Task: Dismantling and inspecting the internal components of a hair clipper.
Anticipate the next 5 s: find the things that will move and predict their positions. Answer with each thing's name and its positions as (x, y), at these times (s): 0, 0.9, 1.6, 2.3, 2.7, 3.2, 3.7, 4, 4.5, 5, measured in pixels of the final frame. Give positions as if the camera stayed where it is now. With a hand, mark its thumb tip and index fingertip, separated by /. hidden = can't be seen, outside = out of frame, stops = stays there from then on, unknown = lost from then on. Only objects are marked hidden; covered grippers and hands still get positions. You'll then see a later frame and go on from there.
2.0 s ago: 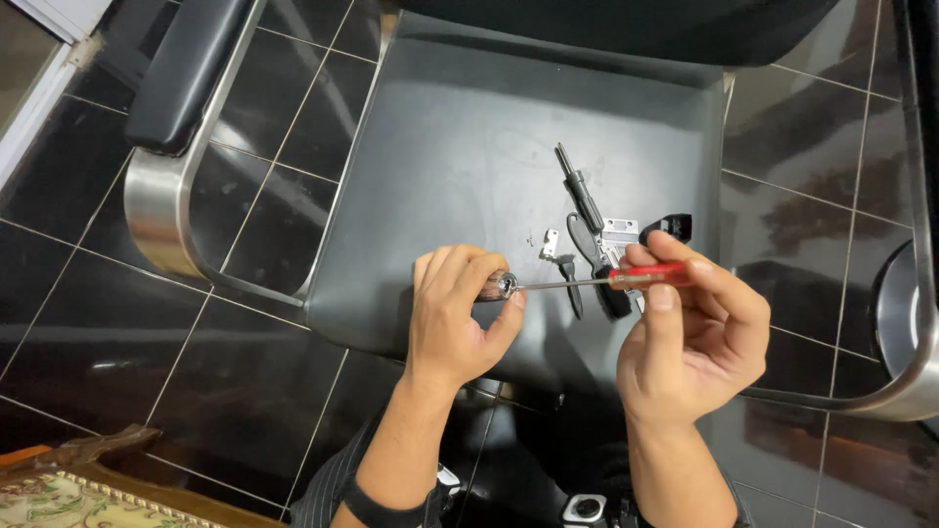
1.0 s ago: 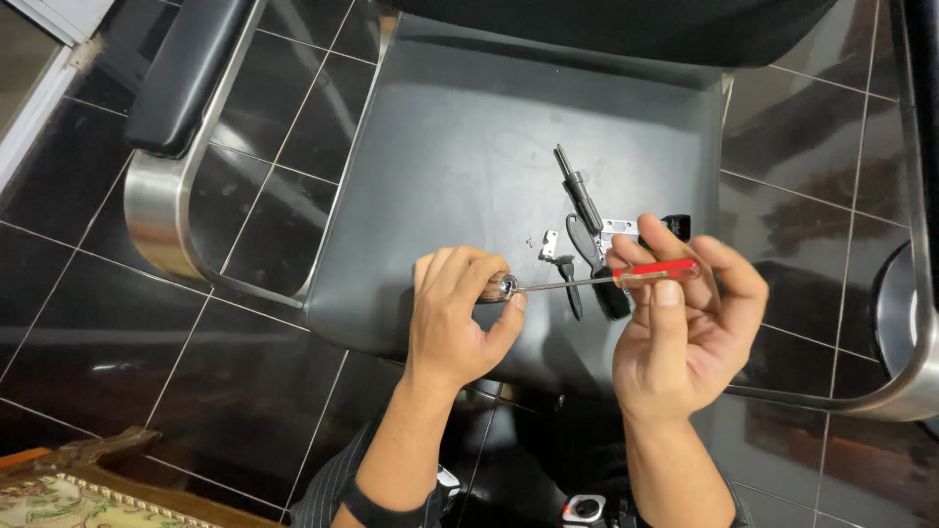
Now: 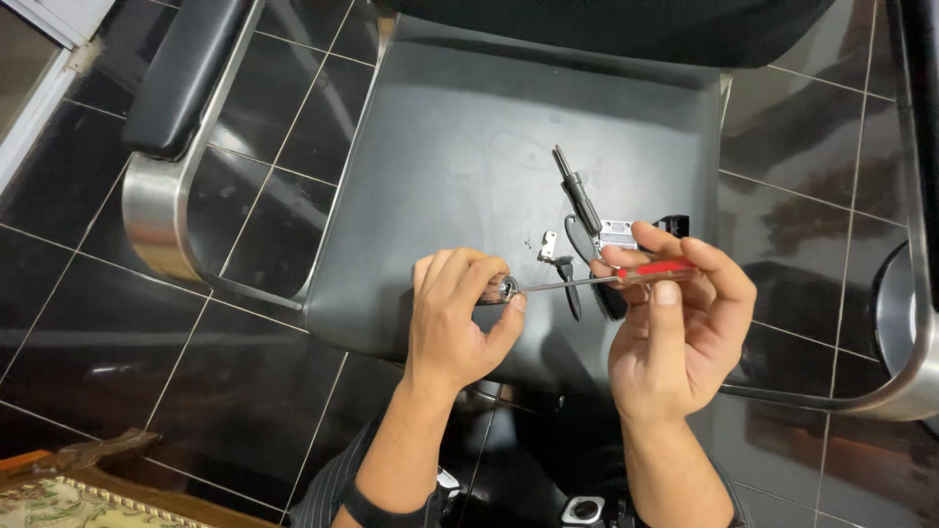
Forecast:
black hair clipper body: (474, 292) (473, 292) (474, 291) (467, 277) (452, 266) (449, 264) (419, 252) (437, 272) (441, 274) (422, 274)
translucent clipper housing sleeve: (496, 289) (495, 289) (495, 286) (482, 270) (465, 252) (464, 252) (411, 231) (421, 241) (434, 245) (416, 244)
red-handled screwdriver: (615, 277) (561, 302) (562, 294) hidden hidden hidden hidden hidden (619, 238) (546, 241)
left hand: (517, 298)/(506, 279) (515, 302)/(506, 276) (514, 292)/(505, 277) (490, 278)/(490, 248) (479, 265)/(467, 240) (481, 266)/(465, 239) (448, 249)/(427, 239) (425, 244)/(442, 237) (425, 246)/(451, 243) (394, 246)/(440, 249)
right hand: (666, 283)/(689, 249) (522, 299)/(527, 290) (537, 288)/(541, 284) (535, 297)/(537, 293) (525, 291)/(528, 285) (518, 292)/(527, 286) (514, 278)/(522, 273) (516, 281)/(515, 264) (632, 242)/(637, 229) (559, 269)/(583, 268)

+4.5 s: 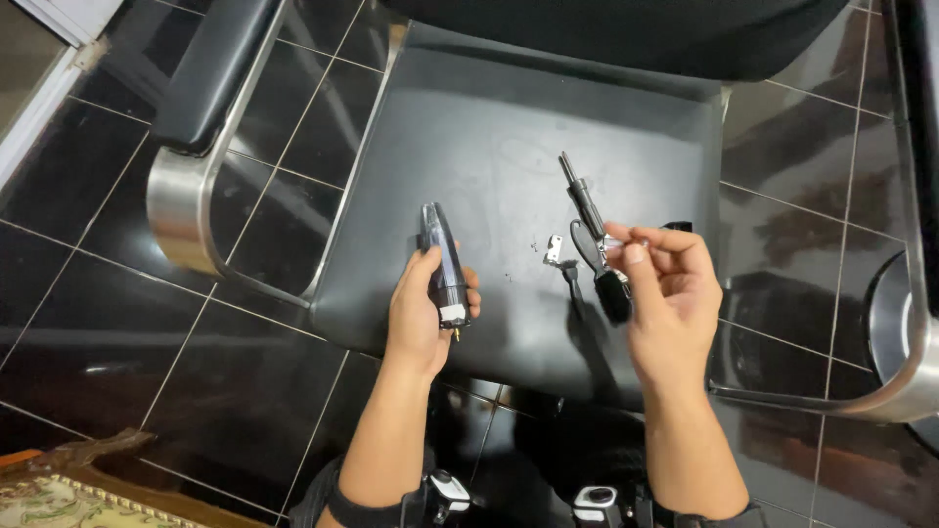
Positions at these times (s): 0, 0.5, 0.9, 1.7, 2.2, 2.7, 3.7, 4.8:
black hair clipper body: (446, 276) (428, 276) (444, 284) (458, 290) (490, 284) (498, 283) (481, 288) (475, 287)
translucent clipper housing sleeve: (440, 248) (422, 246) (441, 252) (461, 258) (481, 258) (485, 260) (466, 263) (458, 264)
red-handled screwdriver: (622, 243) (550, 245) (515, 264) stops
left hand: (432, 248)/(456, 246) (402, 248)/(446, 252) (418, 255)/(463, 264) (435, 253)/(491, 259) (458, 260)/(518, 241) (487, 276)/(499, 253) (468, 266)/(481, 247) (462, 264)/(471, 244)
right hand: (634, 248)/(639, 235) (563, 273)/(586, 272) (529, 294)/(532, 286) (568, 276)/(556, 267) (497, 337)/(488, 307) (492, 327)/(497, 336) (480, 333)/(509, 373) (476, 334)/(495, 368)

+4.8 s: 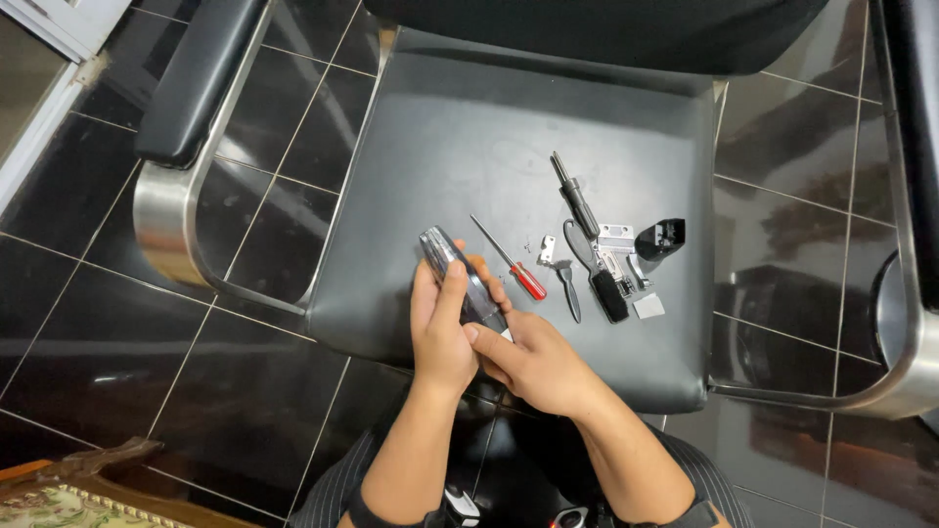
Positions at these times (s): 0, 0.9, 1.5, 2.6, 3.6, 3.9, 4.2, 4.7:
black hair clipper body: (468, 287) (487, 296) (467, 285) (462, 290) (570, 322) (577, 323) (582, 331) (585, 331)
translucent clipper housing sleeve: (450, 264) (471, 264) (451, 261) (444, 268) (598, 297) (605, 295) (612, 301) (621, 300)
left hand: (454, 264)/(462, 244) (462, 263)/(484, 242) (445, 260)/(463, 243) (432, 259)/(453, 242) (591, 355)/(568, 294) (579, 345)/(576, 291) (582, 360)/(572, 332) (607, 365)/(582, 332)
right hand: (470, 334)/(490, 368) (504, 303)/(490, 338) (472, 320)/(480, 357) (469, 320)/(477, 358) (589, 258)/(598, 260) (586, 258)/(597, 266) (598, 251)/(593, 289) (618, 243)/(604, 276)

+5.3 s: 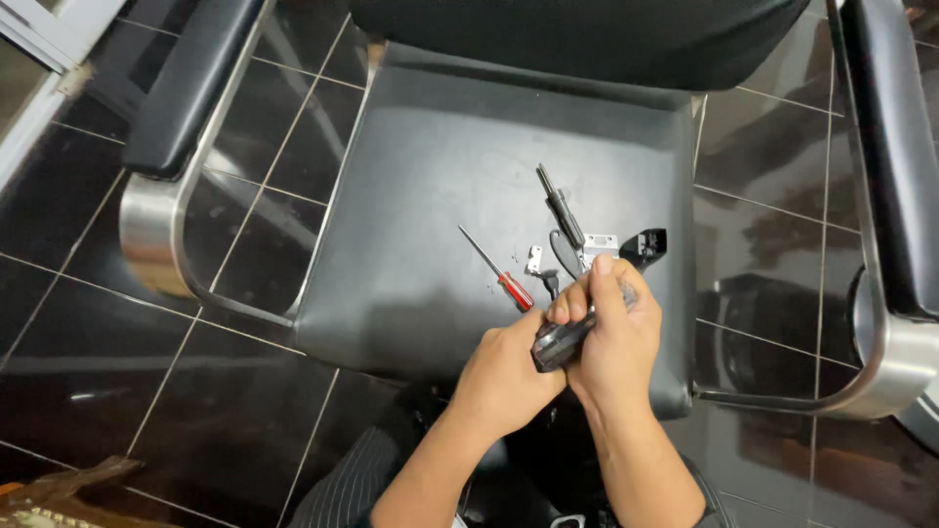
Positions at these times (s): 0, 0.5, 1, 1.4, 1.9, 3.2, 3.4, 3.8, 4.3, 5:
black hair clipper body: (566, 337) (477, 315) (465, 317) (449, 324) (447, 327) (444, 325) (427, 322) (417, 310) (421, 312) (470, 322)
translucent clipper housing sleeve: (603, 311) (509, 343) (480, 340) (461, 346) (459, 348) (454, 345) (446, 340) (432, 330) (442, 332) (489, 357)
left hand: (561, 361)/(555, 322) (448, 300)/(443, 246) (454, 281)/(484, 293) (448, 278)/(454, 298) (446, 280)/(450, 301) (444, 278)/(446, 299) (401, 259)/(417, 286) (380, 252)/(411, 278) (369, 252)/(404, 272) (430, 297)/(492, 287)
right hand: (606, 257)/(591, 289) (489, 362)/(483, 311) (459, 352)/(470, 321) (438, 354)/(462, 309) (436, 357)/(462, 316) (432, 355)/(461, 316) (426, 382)/(447, 307) (441, 368)/(440, 306) (442, 375)/(446, 310) (506, 334)/(459, 331)

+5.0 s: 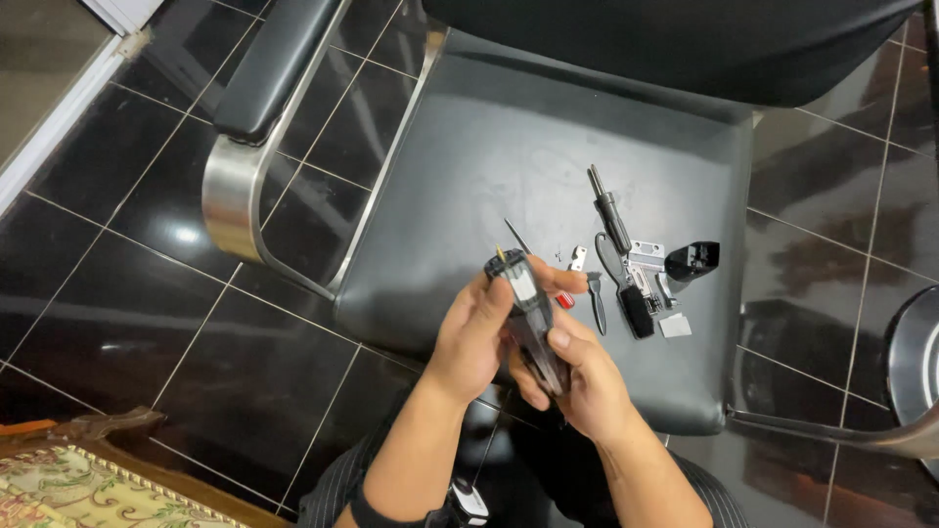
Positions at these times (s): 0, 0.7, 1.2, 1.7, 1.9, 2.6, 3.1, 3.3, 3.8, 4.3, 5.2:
black hair clipper body: (525, 312) (506, 301) (510, 300) (522, 316) (520, 308) (409, 268) (454, 289) (483, 305) (505, 337) (502, 340) (454, 308)
translucent clipper housing sleeve: (541, 349) (515, 331) (518, 330) (533, 353) (529, 345) (505, 350) (531, 357) (564, 331) (603, 297) (641, 359) (624, 262)
left hand: (496, 282)/(551, 281) (479, 257)/(515, 275) (484, 258)/(518, 278) (495, 280)/(543, 284) (497, 264)/(534, 280) (350, 225)/(394, 230) (403, 236)/(449, 243) (440, 246)/(492, 250) (471, 263)/(552, 285) (466, 261)/(549, 292) (415, 246)/(469, 253)
right hand: (559, 329)/(507, 322) (510, 314)/(503, 344) (509, 317)/(500, 341) (553, 309)/(507, 350) (539, 305)/(517, 351) (505, 335)/(499, 376) (526, 339)/(503, 343) (572, 316)/(543, 309) (587, 311)/(626, 279) (605, 350)/(675, 333) (602, 268)/(637, 242)

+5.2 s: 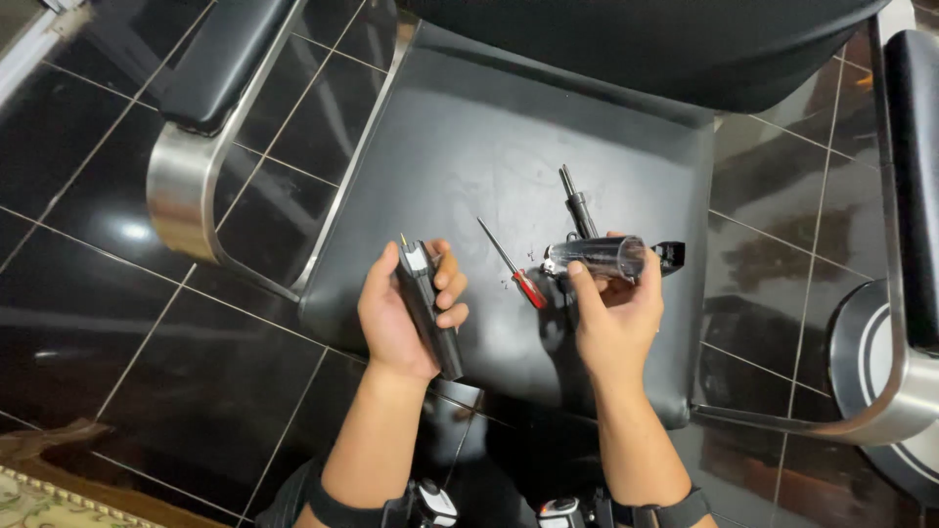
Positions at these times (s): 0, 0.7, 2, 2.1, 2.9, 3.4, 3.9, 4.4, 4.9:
black hair clipper body: (428, 308) (459, 310) (411, 258) (412, 257) (415, 279) (501, 347) (496, 347) (496, 355) (487, 368)
translucent clipper housing sleeve: (596, 260) (660, 237) (437, 240) stops
small black cleaning brush: (572, 294) (572, 294) (572, 294) (572, 294) (572, 294) (577, 296) (619, 289) (576, 332) (573, 345)
left hand: (387, 246)/(443, 253) (438, 260)/(471, 253) (452, 256)/(419, 231) (452, 255)/(422, 229) (478, 279)/(434, 248) (507, 291)/(536, 288) (475, 276)/(521, 295) (483, 291)/(559, 290) (494, 293)/(574, 308)
right hand: (574, 266)/(608, 239) (667, 259)/(685, 239) (536, 287)/(552, 265) (535, 295)/(548, 274) (597, 267)/(606, 263) (566, 310)/(583, 300) (627, 280)/(628, 276) (575, 336)/(572, 329) (568, 346)/(571, 341)

